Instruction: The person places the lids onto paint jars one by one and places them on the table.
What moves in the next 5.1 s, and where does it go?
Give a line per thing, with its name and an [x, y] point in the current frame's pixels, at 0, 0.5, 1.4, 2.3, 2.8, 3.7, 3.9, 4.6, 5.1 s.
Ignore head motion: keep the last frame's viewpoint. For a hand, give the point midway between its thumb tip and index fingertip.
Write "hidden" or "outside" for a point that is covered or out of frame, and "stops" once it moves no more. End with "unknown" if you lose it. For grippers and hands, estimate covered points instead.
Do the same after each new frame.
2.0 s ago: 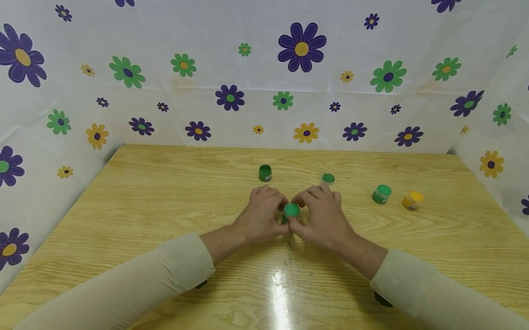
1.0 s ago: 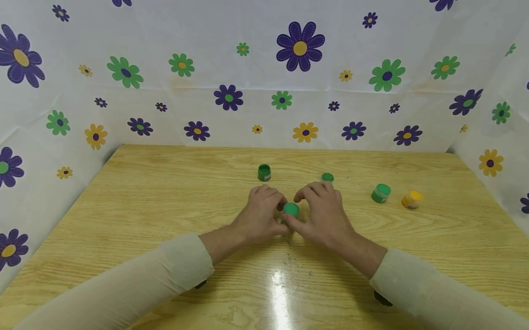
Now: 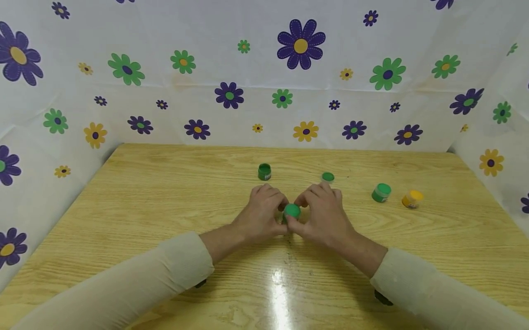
paint jar with light green lid: [292, 213] [289, 210] [290, 211] [291, 212] [290, 214] [324, 211] [331, 207] [346, 197] [351, 191]
left hand: [281, 216] [279, 213] [280, 215] [281, 215] [279, 217] [268, 206] [263, 200] [252, 181] [254, 179]
right hand: [284, 210] [281, 206] [282, 209] [280, 208] [279, 212] [311, 207] [317, 202] [333, 191] [332, 180]

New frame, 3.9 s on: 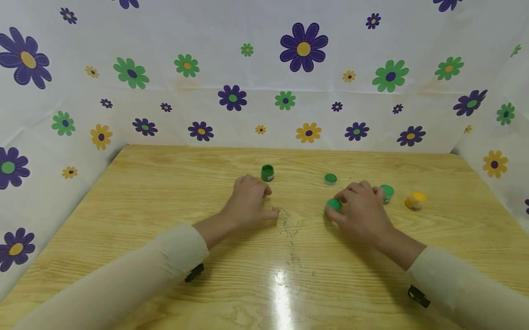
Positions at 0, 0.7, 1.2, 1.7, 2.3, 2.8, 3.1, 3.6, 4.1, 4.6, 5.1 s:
paint jar with light green lid: [333, 208] [348, 199] [353, 193] stops
dark green paint jar: [267, 173] [267, 173] [267, 173] [267, 172] [274, 186] [292, 217] [295, 230] [291, 223] stops
dark green jar lid: [331, 178] [331, 178] [331, 178] [330, 178] [325, 183] [313, 209] [308, 217] [301, 219] [301, 218] [298, 220] [297, 221]
left hand: [265, 201] [255, 183] [257, 180] [258, 178] [266, 191] [280, 218] [284, 232] [283, 222] stops
right hand: [320, 204] [335, 193] [334, 181] [321, 177] [313, 183] [301, 208] [296, 216] [291, 216] [291, 217] [288, 219] [286, 218]

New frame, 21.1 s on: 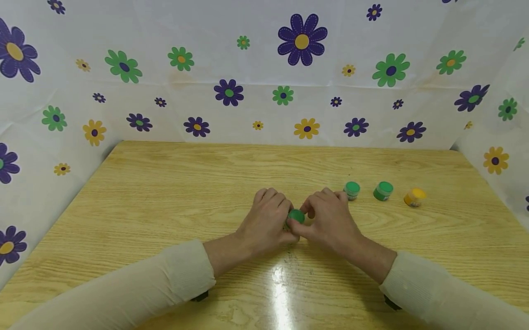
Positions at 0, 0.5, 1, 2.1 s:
dark green paint jar: [293, 220] [293, 221] [295, 219] [314, 206]
dark green jar lid: [297, 216] [297, 217] [298, 215] [315, 200]
left hand: [281, 219] [283, 222] [281, 220] [257, 212]
right hand: [287, 216] [287, 218] [289, 216] [303, 201]

